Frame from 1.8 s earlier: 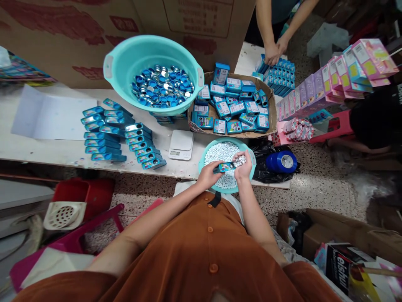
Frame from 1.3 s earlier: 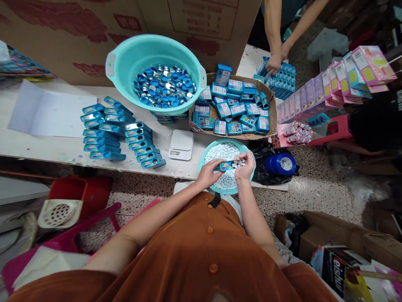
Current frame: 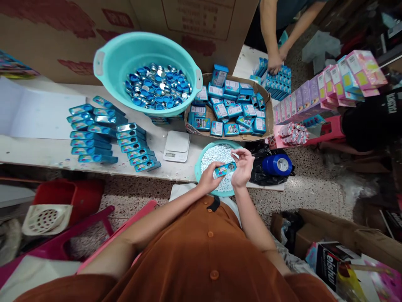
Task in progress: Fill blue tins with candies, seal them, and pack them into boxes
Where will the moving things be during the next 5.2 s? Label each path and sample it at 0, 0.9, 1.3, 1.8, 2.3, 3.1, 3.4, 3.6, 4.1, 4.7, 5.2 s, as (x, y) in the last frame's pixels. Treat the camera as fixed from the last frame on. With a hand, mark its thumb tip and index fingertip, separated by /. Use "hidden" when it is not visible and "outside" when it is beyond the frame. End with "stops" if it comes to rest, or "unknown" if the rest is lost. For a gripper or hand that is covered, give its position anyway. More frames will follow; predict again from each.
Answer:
blue candy tin: (225, 169) (206, 169) (213, 175) (217, 177) (218, 177) (218, 170) (222, 172) (223, 171) (225, 172) (221, 171) (194, 170)
left hand: (222, 176)/(222, 167) (205, 175)/(202, 166) (212, 179)/(212, 170) (215, 181)/(217, 172) (216, 180)/(217, 171) (215, 175)/(215, 167) (219, 177)/(221, 169) (219, 176)/(221, 168) (218, 177)/(223, 168) (217, 177)/(219, 169) (194, 177)/(193, 168)
right hand: (252, 157)/(239, 152) (219, 168)/(222, 172) (238, 158)/(237, 161) (242, 156)/(235, 163) (251, 155)/(242, 163) (249, 156)/(245, 163) (248, 156)/(244, 162) (249, 156)/(240, 163) (250, 156)/(238, 164) (249, 159)/(239, 164) (237, 169)/(237, 167)

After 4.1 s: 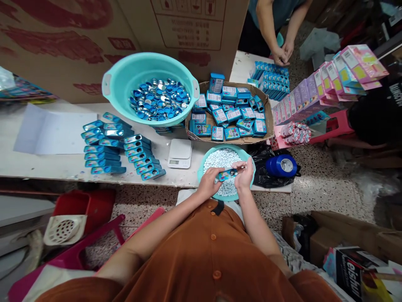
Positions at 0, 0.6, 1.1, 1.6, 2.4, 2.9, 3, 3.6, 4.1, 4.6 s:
blue candy tin: (227, 174) (223, 174) (196, 174) (157, 169) (162, 153) (174, 147) stops
left hand: (221, 180)/(225, 171) (220, 180)/(222, 172) (197, 181)/(196, 172) (162, 176)/(156, 168) (164, 159)/(161, 152) (173, 152)/(174, 144) (174, 151)/(174, 143) (146, 167)/(142, 159) (136, 173)/(133, 168) (153, 161)/(153, 154)
right hand: (251, 158)/(239, 166) (250, 160)/(241, 166) (241, 171)/(241, 169) (232, 176)/(232, 175) (223, 184)/(223, 184) (219, 192)/(219, 191) (219, 192)/(218, 192) (214, 185)/(214, 184) (209, 179)/(211, 177) (214, 184)/(215, 182)

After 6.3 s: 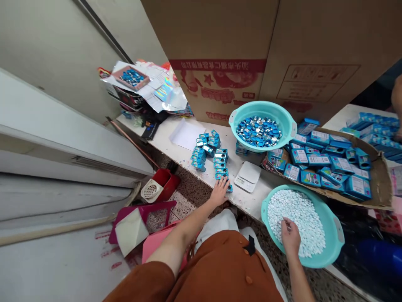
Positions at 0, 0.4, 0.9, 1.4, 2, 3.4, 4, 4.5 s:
folded white sticker sheet: (187, 135) (187, 135) (187, 135) (181, 131) (153, 132) (136, 137) (156, 140) (137, 137)
left hand: (228, 197)/(230, 181) (223, 197)/(227, 185) (170, 153)/(169, 150) (167, 133)/(168, 132) (133, 133)/(136, 133) (124, 138)/(126, 139) (130, 134)/(134, 135) (131, 123)/(134, 129)
right hand: (283, 222)/(283, 219) (289, 225)/(290, 222) (245, 198)/(249, 198) (208, 183)/(218, 188) (166, 133)/(170, 120) (159, 139)/(164, 143) (170, 125)/(184, 127) (137, 127)/(137, 119)

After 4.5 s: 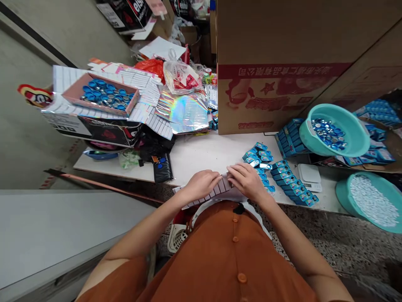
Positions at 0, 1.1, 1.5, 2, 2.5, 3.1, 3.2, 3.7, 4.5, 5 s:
folded white sticker sheet: (217, 190) (214, 198) (214, 196) (213, 194) (211, 203) (209, 210) (210, 210) (217, 191) (225, 169) (234, 187)
left hand: (222, 177)/(217, 183) (227, 179)/(220, 190) (226, 179)/(219, 189) (230, 184)/(229, 188) (228, 184)/(228, 192) (228, 189)/(229, 196) (228, 190)/(230, 196) (222, 175)/(223, 180) (215, 162)/(215, 159) (228, 176)/(229, 154)
right hand: (231, 179)/(225, 168) (235, 185)/(230, 177) (233, 181)/(234, 171) (232, 183)/(231, 182) (233, 190)/(227, 183) (233, 198)/(228, 194) (233, 197)/(231, 193) (248, 182)/(250, 181) (233, 163)/(229, 163) (237, 168)/(230, 168)

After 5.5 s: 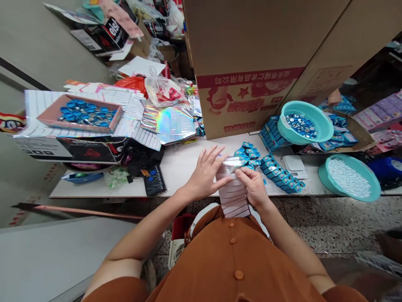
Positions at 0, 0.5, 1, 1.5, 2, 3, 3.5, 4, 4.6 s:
folded white sticker sheet: (232, 189) (234, 192) (237, 192) (240, 176) (245, 174) (249, 188) (250, 184) (250, 187) (230, 191)
left hand: (231, 178)/(232, 157) (238, 178)/(241, 175) (250, 174)/(249, 174) (253, 154)/(249, 151) (258, 161)/(255, 159) (272, 171)/(272, 163) (272, 172)/(271, 164) (271, 171)/(269, 163) (243, 173)/(245, 175)
right hand: (237, 171)/(233, 173) (242, 179)/(240, 176) (256, 172)/(254, 173) (263, 149)/(261, 149) (268, 157)/(270, 149) (274, 165)/(272, 157) (272, 167)/(269, 159) (274, 164)/(271, 162) (256, 165)/(252, 166)

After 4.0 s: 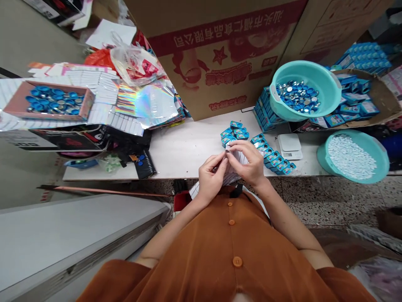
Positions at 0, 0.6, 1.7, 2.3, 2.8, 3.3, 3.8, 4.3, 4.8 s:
folded white sticker sheet: (230, 172) (213, 175) (188, 154) (183, 154) stops
silver seal sticker strip: hidden (214, 159) (209, 134) (199, 144) (223, 154) (268, 170) (274, 180) (280, 176) (265, 170)
left hand: (228, 161)/(230, 152) (207, 162)/(214, 162) (166, 137)/(167, 139) (188, 136)/(201, 142) (215, 153)/(217, 153) (228, 166)/(228, 162) (247, 169)/(241, 154) (261, 176)/(259, 175) (265, 171)/(263, 175)
right hand: (230, 154)/(228, 151) (215, 154)/(213, 155) (218, 134)/(220, 136) (210, 144)/(212, 146) (231, 155)/(233, 157) (277, 172)/(276, 173) (285, 184)/(282, 185) (290, 184)/(287, 182) (265, 181)/(265, 174)

